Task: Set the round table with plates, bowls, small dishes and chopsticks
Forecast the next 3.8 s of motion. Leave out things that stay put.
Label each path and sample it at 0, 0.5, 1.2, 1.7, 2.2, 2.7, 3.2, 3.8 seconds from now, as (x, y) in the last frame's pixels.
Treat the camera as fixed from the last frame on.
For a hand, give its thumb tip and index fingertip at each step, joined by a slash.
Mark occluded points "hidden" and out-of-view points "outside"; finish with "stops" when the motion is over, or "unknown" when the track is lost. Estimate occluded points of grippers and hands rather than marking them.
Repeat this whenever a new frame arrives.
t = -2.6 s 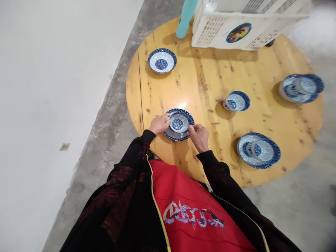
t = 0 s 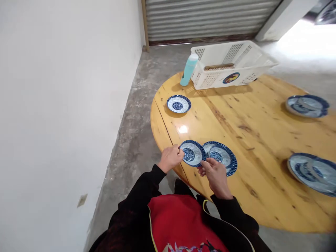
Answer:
blue and white patterned bowl: (192, 153) (180, 131) (187, 105) (181, 100) (181, 101) (180, 101) (179, 100) (180, 97)
left hand: (181, 150)/(180, 154) (169, 129)/(169, 134) (178, 102)/(178, 105) (176, 96)/(177, 99) (176, 97)/(178, 100) (176, 97)/(178, 99) (176, 95)/(175, 98) (170, 109)/(169, 113)
right hand: (200, 161)/(203, 162) (187, 137)/(186, 138) (192, 112)/(190, 112) (184, 107)/(183, 106) (183, 108)/(182, 106) (182, 107)/(182, 107) (183, 104)/(182, 106) (165, 125)/(165, 131)

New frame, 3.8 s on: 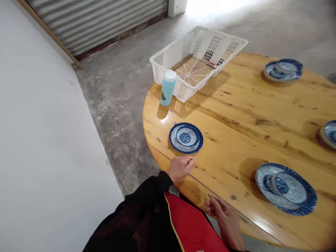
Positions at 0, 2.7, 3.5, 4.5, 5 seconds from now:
left hand: (191, 161)/(193, 165) outside outside outside (311, 12)/(308, 15)

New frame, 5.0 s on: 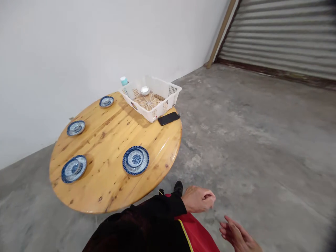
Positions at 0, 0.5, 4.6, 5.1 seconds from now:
small white dish: (145, 90) (145, 90) (111, 132) (111, 130)
left hand: (212, 201)/(215, 206) (199, 150)/(203, 154) unknown
right hand: (226, 220)/(224, 220) (219, 160)/(218, 164) (113, 129)/(115, 128) (115, 126)/(114, 128)

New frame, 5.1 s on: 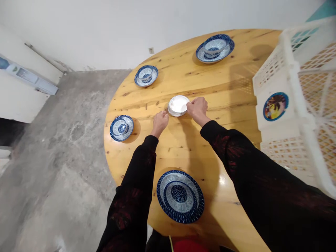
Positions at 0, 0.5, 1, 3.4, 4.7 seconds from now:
small white dish: (179, 104) (214, 154) (226, 208) (231, 210) (231, 210)
small white dish: hidden (181, 107) (181, 107) (176, 109) (133, 152)
left hand: (166, 116)/(169, 115) (172, 133)/(174, 133) (170, 154)/(172, 154) (168, 113)/(167, 112) (126, 154)/(127, 154)
right hand: (189, 107)/(187, 108) (226, 157)/(226, 161) (239, 216)/(241, 220) (185, 116)/(183, 116) (139, 156)/(138, 156)

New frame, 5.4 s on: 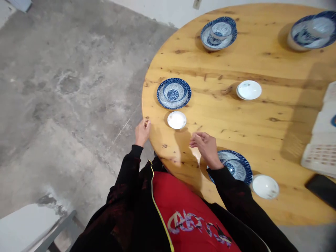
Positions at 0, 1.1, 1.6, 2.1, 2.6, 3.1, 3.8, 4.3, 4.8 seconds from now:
small white dish: (177, 120) (177, 120) (177, 118) (177, 118) (178, 114) (180, 103) stops
small white dish: (249, 89) (249, 89) (249, 89) (249, 89) (249, 89) (249, 89) (219, 78) (195, 62) (194, 58)
small white dish: (247, 94) hidden hidden hidden hidden hidden (218, 67) (196, 51) (195, 49)
left hand: (149, 122)/(150, 123) (101, 137)/(104, 138) (108, 104)/(111, 106) (131, 75)/(132, 79) (147, 62)/(148, 68) (166, 42)/(166, 48) (188, 44)/(188, 47) (192, 49)/(190, 52) (191, 47)/(189, 47)
right hand: (191, 133)/(193, 135) (175, 135)/(173, 136) (176, 125)/(172, 125) (174, 125)/(173, 125) (181, 123)/(175, 127) (239, 87)/(237, 87) (213, 74)/(214, 69) (193, 62)/(191, 58) (191, 59)/(190, 54)

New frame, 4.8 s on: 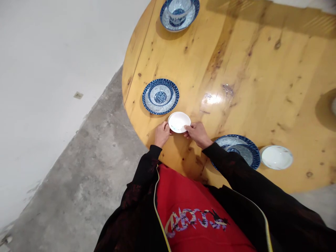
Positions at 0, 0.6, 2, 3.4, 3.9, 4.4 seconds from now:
small white dish: (179, 122) (179, 121) (192, 119) (108, 109) (118, 72) (146, 52)
left hand: (168, 125)/(170, 128) (167, 125)/(170, 128) (163, 127)/(165, 128) (96, 106)/(99, 112) (106, 63)/(110, 70) (139, 40)/(141, 46)
right hand: (184, 127)/(185, 130) (183, 128)/(183, 130) (197, 126)/(197, 121) (107, 109)/(111, 113) (117, 70)/(118, 76) (140, 49)/(141, 56)

